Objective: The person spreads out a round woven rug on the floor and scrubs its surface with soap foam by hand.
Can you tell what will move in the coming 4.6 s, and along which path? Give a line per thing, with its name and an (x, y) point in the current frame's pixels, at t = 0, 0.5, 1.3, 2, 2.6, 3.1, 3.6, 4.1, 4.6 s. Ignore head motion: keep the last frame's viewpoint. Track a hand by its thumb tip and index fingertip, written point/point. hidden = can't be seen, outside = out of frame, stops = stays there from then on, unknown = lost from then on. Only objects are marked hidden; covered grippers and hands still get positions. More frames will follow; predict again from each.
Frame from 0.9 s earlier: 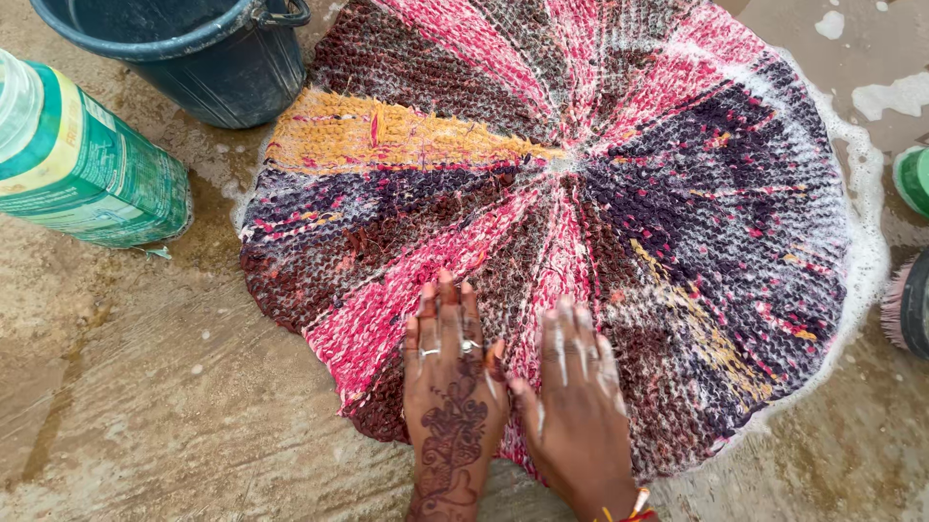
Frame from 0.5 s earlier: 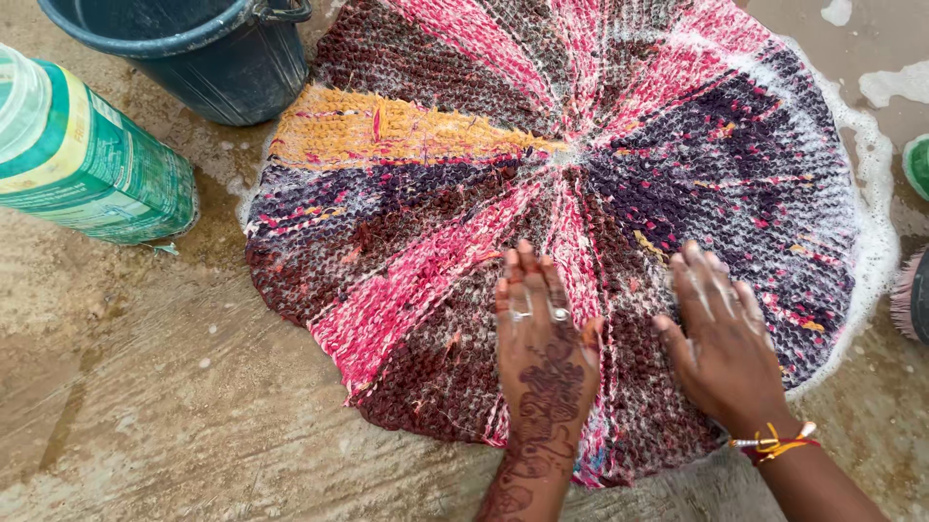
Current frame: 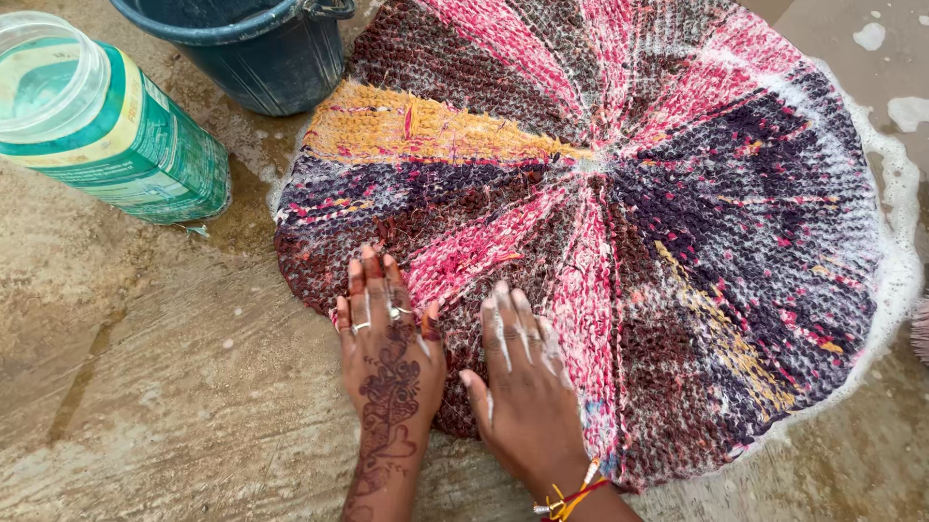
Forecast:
left hand: (445, 302)/(396, 254) (646, 350)/(602, 282) (425, 310)/(374, 257) (433, 306)/(380, 264) (436, 293)/(386, 248) (436, 272)/(393, 230) (428, 215)/(389, 173) (427, 147)/(394, 107) (585, 29)/outside
right hand: (479, 366)/(506, 296) (703, 295)/(754, 251) (454, 333)/(417, 277) (455, 330)/(414, 272) (461, 319)/(427, 259) (458, 288)/(438, 230) (444, 231)/(433, 175) (448, 170)/(424, 117) (670, 19)/(680, 21)

